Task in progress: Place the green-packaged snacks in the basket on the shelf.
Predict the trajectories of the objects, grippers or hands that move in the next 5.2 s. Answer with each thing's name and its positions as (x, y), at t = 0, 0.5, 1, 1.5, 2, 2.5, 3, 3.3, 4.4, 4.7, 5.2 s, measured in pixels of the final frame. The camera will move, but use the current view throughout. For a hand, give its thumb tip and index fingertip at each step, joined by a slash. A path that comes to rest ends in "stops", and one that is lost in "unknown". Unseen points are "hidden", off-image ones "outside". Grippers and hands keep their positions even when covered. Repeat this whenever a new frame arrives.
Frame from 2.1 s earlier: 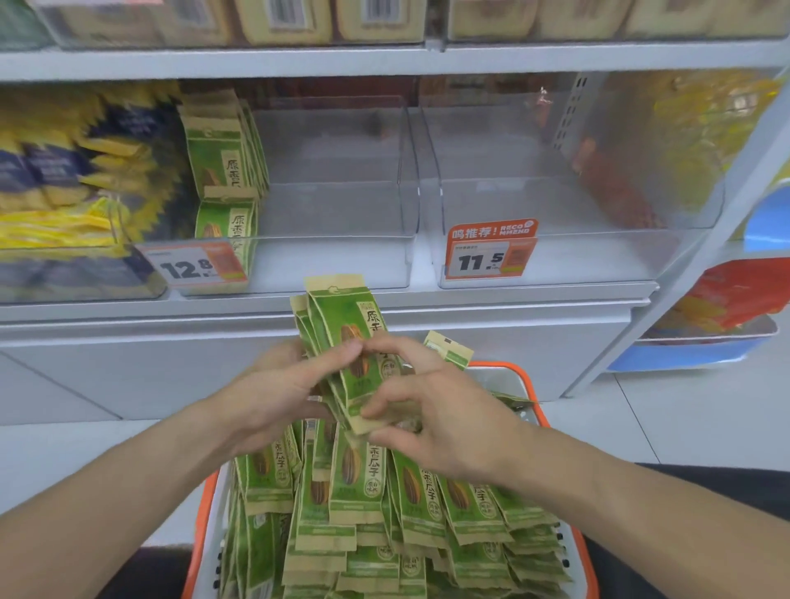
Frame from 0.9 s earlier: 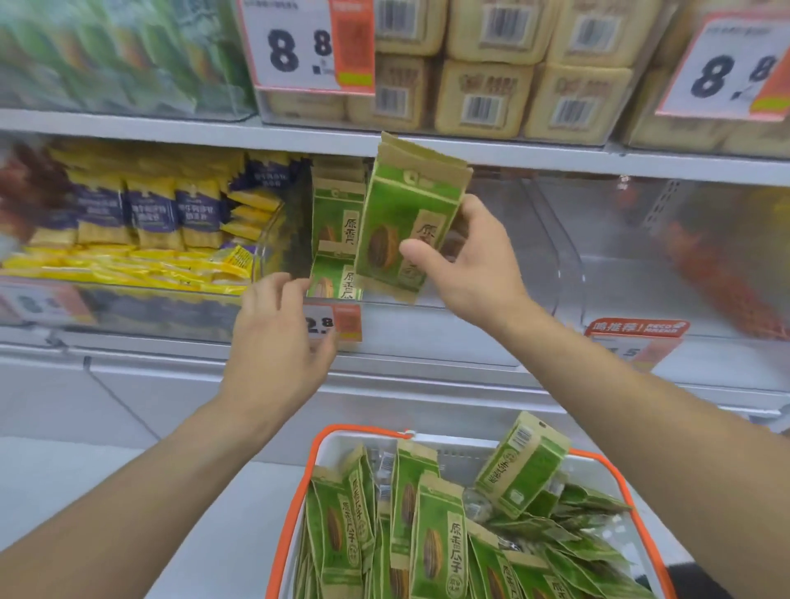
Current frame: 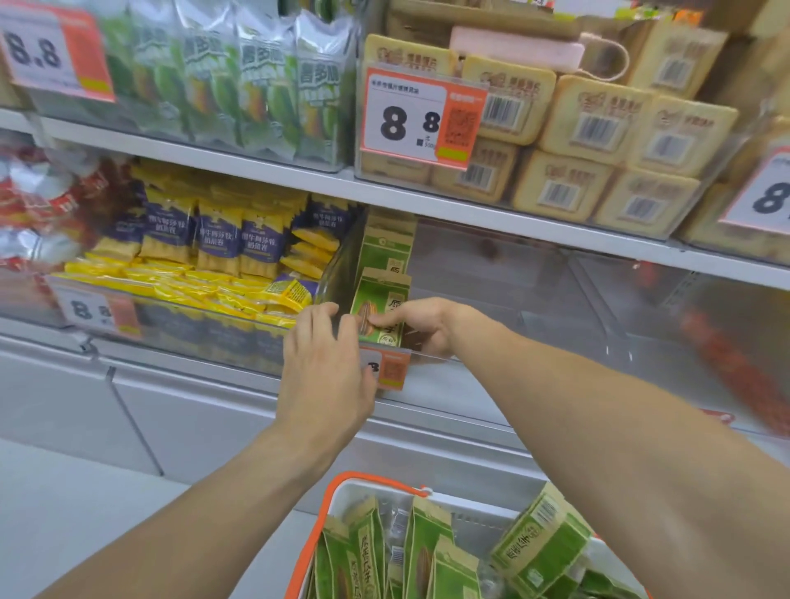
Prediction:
bunch of green sunflower seed packets: (379, 315) (378, 290) (374, 295) (372, 315) (389, 308) stops
bunch of green sunflower seed packets: hidden hidden hidden hidden (558, 552) (543, 547) outside outside (462, 279) (364, 305) (367, 327)
left hand: (361, 374)/(351, 333) (368, 368)/(355, 331) (353, 358)/(338, 321) (363, 361)/(335, 322) (467, 454)/(467, 455) (451, 586)/(425, 561) (474, 549)/(470, 598) outside/(451, 590) (361, 320)/(342, 301) (343, 348)/(319, 321) (346, 345)/(329, 316)
right hand: (370, 326)/(371, 325) (364, 308)/(386, 297) (358, 312)/(379, 281) (383, 298)/(403, 291) (562, 549)/(567, 542) (547, 542)/(567, 544) outside outside (444, 313)/(479, 264) (362, 316)/(381, 312) (395, 318)/(416, 297)

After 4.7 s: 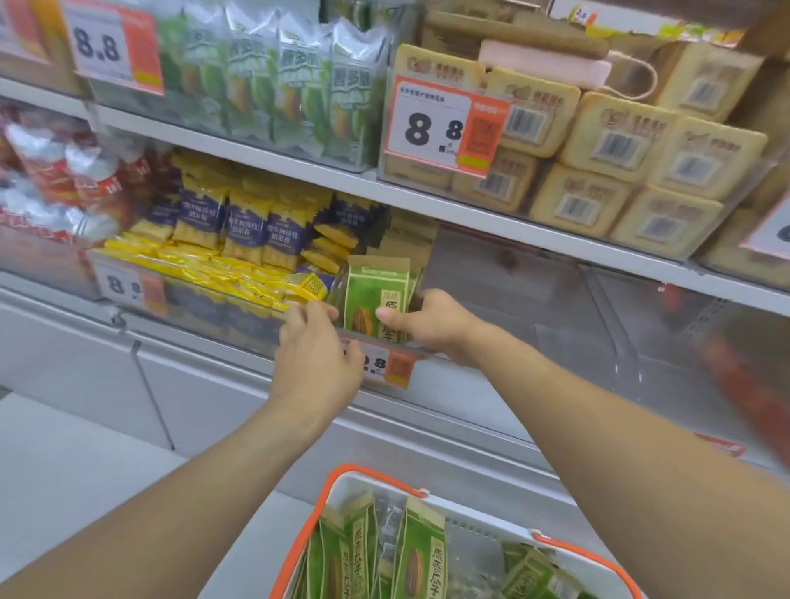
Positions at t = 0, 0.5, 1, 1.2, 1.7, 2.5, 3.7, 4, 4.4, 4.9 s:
bunch of green sunflower seed packets: (377, 303) (378, 324) (376, 318) (376, 318) (376, 318) (376, 318) (376, 318) (376, 318) (376, 318) hidden
bunch of green sunflower seed packets: (421, 556) (421, 556) (421, 556) (420, 574) (419, 577) outside (446, 504) (436, 502) (432, 457) (429, 305)
left hand: (352, 341)/(332, 314) (356, 339)/(342, 309) (420, 522)/(420, 522) (393, 591)/(379, 575) (349, 538)/(333, 513) (349, 538)/(352, 523) (431, 481)/(434, 498) (432, 542)/(425, 492) (396, 496)/(413, 435) (363, 363)/(354, 300)
right hand: (373, 313)/(393, 311) (405, 317)/(428, 299) (449, 549)/(455, 556) (417, 552)/(437, 551) (422, 574)/(432, 567) (422, 597)/(446, 536) (454, 506)/(459, 484) (447, 508)/(459, 473) (448, 476)/(450, 435) (435, 327)/(467, 282)

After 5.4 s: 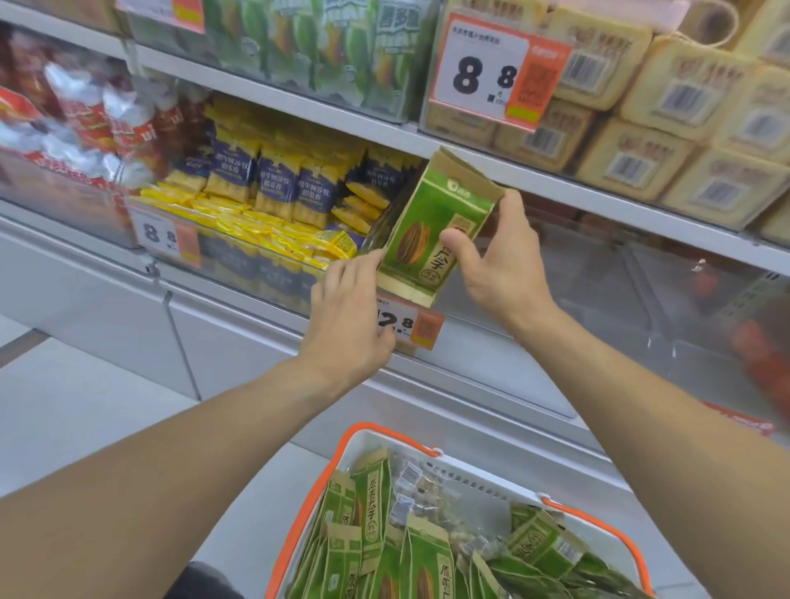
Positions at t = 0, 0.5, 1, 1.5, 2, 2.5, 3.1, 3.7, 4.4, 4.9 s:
bunch of green sunflower seed packets: (437, 227) (420, 246) (420, 253) (421, 267) (432, 288) (424, 289) (428, 290) (427, 288) (400, 285) (408, 286)
left hand: (387, 326)/(378, 252) (395, 315)/(381, 242) (404, 279)/(386, 214) (402, 276)/(389, 220) (415, 249)/(414, 250) (401, 260)/(411, 254) (408, 257)/(412, 239) (423, 255)/(417, 231) (385, 240)/(382, 219) (412, 249)/(417, 246)
right hand: (446, 230)/(470, 198) (430, 238)/(462, 194) (413, 239)/(431, 202) (424, 252)/(427, 218) (432, 279)/(451, 254) (476, 267)/(481, 255) (446, 238)/(438, 245) (457, 243)/(444, 247) (415, 292)/(426, 249) (425, 281)/(423, 282)

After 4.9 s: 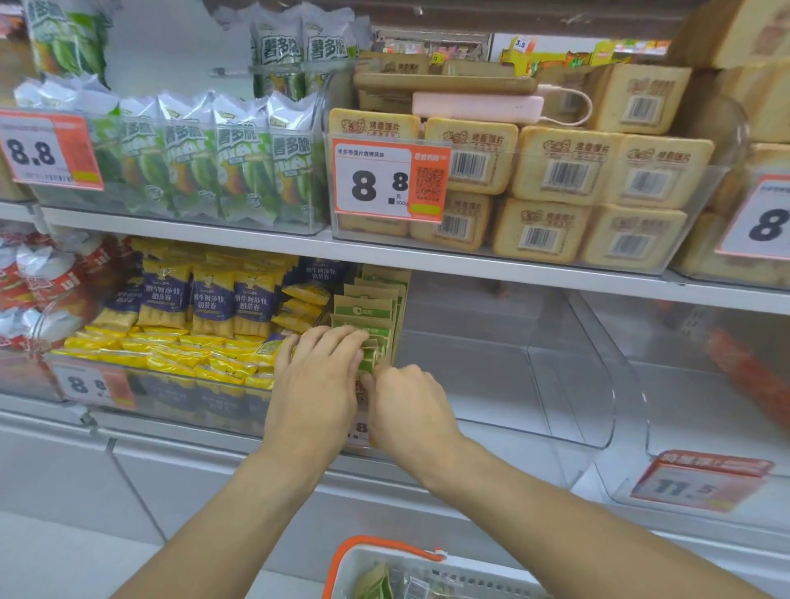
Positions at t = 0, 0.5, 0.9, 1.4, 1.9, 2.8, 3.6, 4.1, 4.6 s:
bunch of green sunflower seed packets: (367, 377) (359, 383) (347, 372) stops
bunch of green sunflower seed packets: hidden hidden outside outside outside (499, 591) (521, 391) (440, 308) (432, 298)
left hand: (352, 350)/(361, 341) (385, 379)/(388, 366) outside outside outside (465, 546)/(458, 538) (446, 413)/(436, 362) (377, 420)/(383, 345) (380, 413)/(387, 341)
right hand: (375, 377)/(375, 376) (467, 482)/(451, 461) outside outside outside (519, 583)/(519, 546) (491, 427)/(538, 367) (427, 315)/(446, 296) (421, 303)/(445, 295)

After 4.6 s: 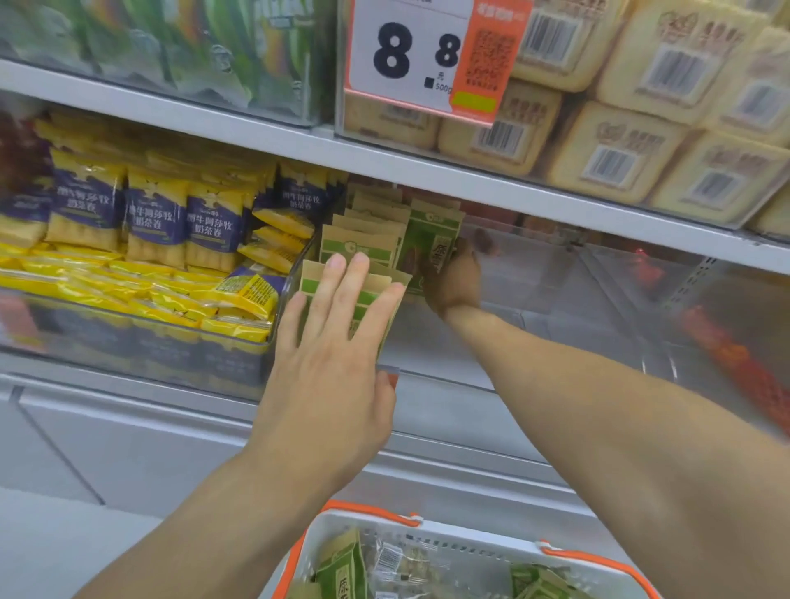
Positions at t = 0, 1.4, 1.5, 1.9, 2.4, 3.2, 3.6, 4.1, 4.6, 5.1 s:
bunch of green sunflower seed packets: hidden outside outside outside outside outside (614, 559) (630, 495) (502, 301) (430, 267)
left hand: (379, 374)/(393, 287) outside outside outside outside outside (659, 579)/(605, 512) (638, 496)/(590, 429) (405, 385)/(398, 313) (384, 384)/(385, 310)
right hand: (418, 252)/(444, 245) outside outside outside outside outside (641, 521)/(588, 489) (658, 550)/(611, 431) (492, 337)/(520, 281) (421, 277)/(457, 253)

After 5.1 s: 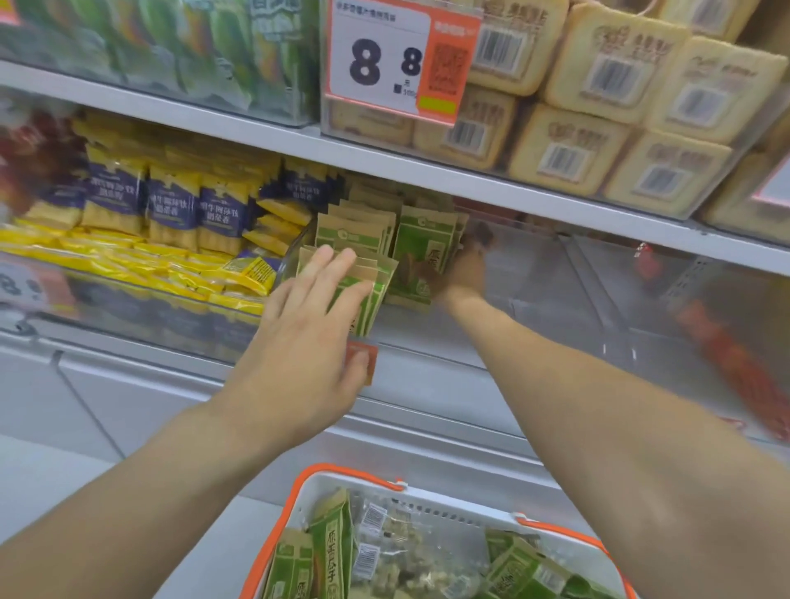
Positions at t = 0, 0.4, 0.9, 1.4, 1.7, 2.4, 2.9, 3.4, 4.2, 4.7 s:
left hand: (363, 353)/(367, 290) (372, 348)/(373, 284) (367, 351)/(375, 280) (421, 352)/(435, 322) (550, 498)/(553, 482) outside/(522, 598) outside outside outside outside
right hand: (413, 265)/(449, 243) (409, 273)/(439, 249) (413, 262)/(440, 246) (471, 306)/(477, 295) (553, 546)/(559, 528) outside outside outside outside outside/(565, 598)

